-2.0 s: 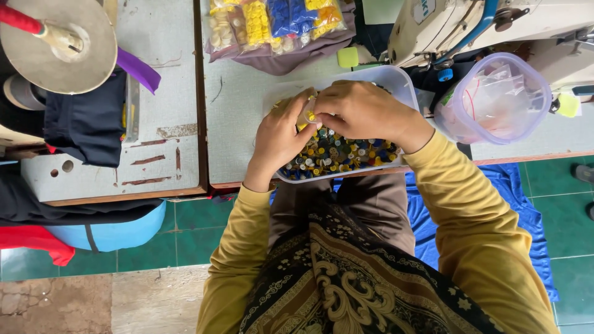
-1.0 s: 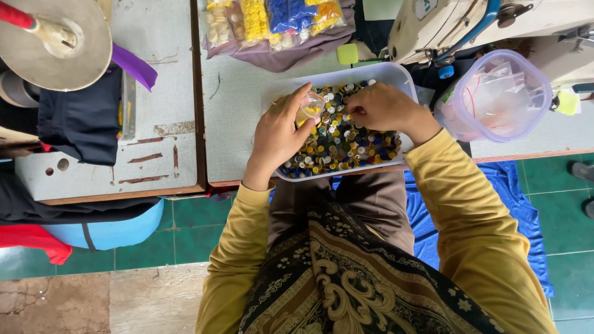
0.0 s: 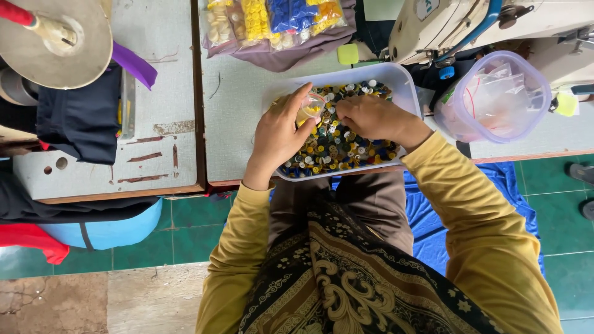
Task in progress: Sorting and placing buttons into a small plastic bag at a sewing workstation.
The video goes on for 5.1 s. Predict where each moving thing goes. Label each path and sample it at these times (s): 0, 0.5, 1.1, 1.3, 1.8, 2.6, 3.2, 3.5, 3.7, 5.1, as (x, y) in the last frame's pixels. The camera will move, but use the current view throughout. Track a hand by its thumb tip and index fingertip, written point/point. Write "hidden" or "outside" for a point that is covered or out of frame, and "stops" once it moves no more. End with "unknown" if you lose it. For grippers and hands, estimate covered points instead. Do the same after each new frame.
right hand: (341, 120)/(341, 119) (338, 122)/(335, 123) (333, 105)/(330, 105) (363, 141)/(363, 149) (356, 112)/(350, 114) (342, 136)/(339, 137) (332, 109)/(332, 109) (322, 111)/(314, 114) (337, 89)/(328, 91) (320, 94)/(312, 94)

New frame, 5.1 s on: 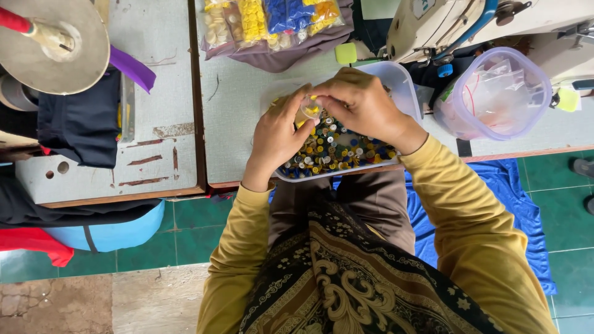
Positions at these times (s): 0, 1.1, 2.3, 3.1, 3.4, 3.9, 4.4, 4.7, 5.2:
right hand: (317, 95)/(310, 95) (357, 85)/(344, 88) (348, 111)/(343, 106) (325, 100)/(320, 97) (347, 104)/(339, 104) (346, 104)/(344, 103) (344, 111)/(341, 110) (343, 112)/(339, 112) (341, 115)/(339, 118)

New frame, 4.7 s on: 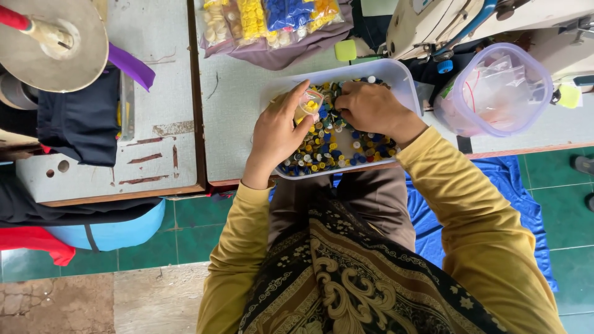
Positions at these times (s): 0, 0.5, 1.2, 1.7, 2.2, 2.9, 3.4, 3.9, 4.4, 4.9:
right hand: (342, 109)/(339, 109) (340, 112)/(338, 115) (340, 110)/(342, 112) (318, 100)/(317, 103) (358, 109)/(343, 112) (351, 111)/(349, 117) (341, 110)/(343, 109) (322, 98)/(321, 90) (340, 125)/(333, 121) (351, 107)/(346, 107)

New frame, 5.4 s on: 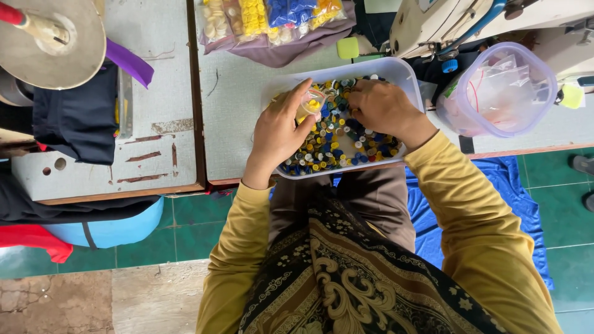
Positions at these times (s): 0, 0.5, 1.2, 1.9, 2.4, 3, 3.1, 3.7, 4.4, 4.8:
right hand: (355, 109)/(354, 108) (342, 118)/(341, 121) (332, 92)/(324, 86) (356, 103)/(352, 110) (353, 100)/(341, 112) (357, 103)/(350, 119) (351, 103)/(340, 113) (343, 114)/(343, 116) (340, 114)/(334, 119) (336, 123)/(326, 127)

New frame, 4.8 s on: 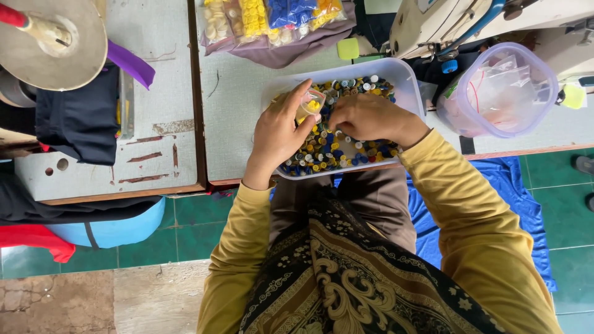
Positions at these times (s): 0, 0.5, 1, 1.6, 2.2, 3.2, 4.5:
right hand: (336, 124)/(327, 129) (333, 123)/(330, 123) (334, 134)/(331, 132) (341, 130)/(339, 129) (335, 128)/(328, 130) (318, 101)/(311, 94) (349, 119)/(347, 118)

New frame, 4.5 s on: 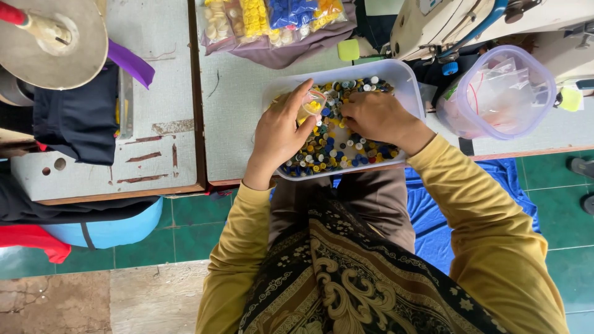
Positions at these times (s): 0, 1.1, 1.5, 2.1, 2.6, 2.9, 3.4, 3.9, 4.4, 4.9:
small clear plastic bag of yellow buttons: (313, 104) (312, 103) (312, 103) (302, 94) (296, 92) (296, 93) (301, 95) stops
left hand: (313, 117)/(312, 81) (313, 116)/(311, 79) (313, 118)/(311, 81) (304, 105)/(295, 69) (299, 100)/(289, 64) (300, 99)/(289, 65) (301, 104)/(296, 69) stops
right hand: (349, 119)/(347, 118) (341, 122)/(343, 123) (334, 100)/(334, 101) (341, 124)/(331, 130) (336, 108)/(321, 105) (330, 97)/(308, 101) (346, 111)/(338, 109) (339, 117)/(330, 124) (338, 109)/(335, 110) (332, 111)/(331, 112)

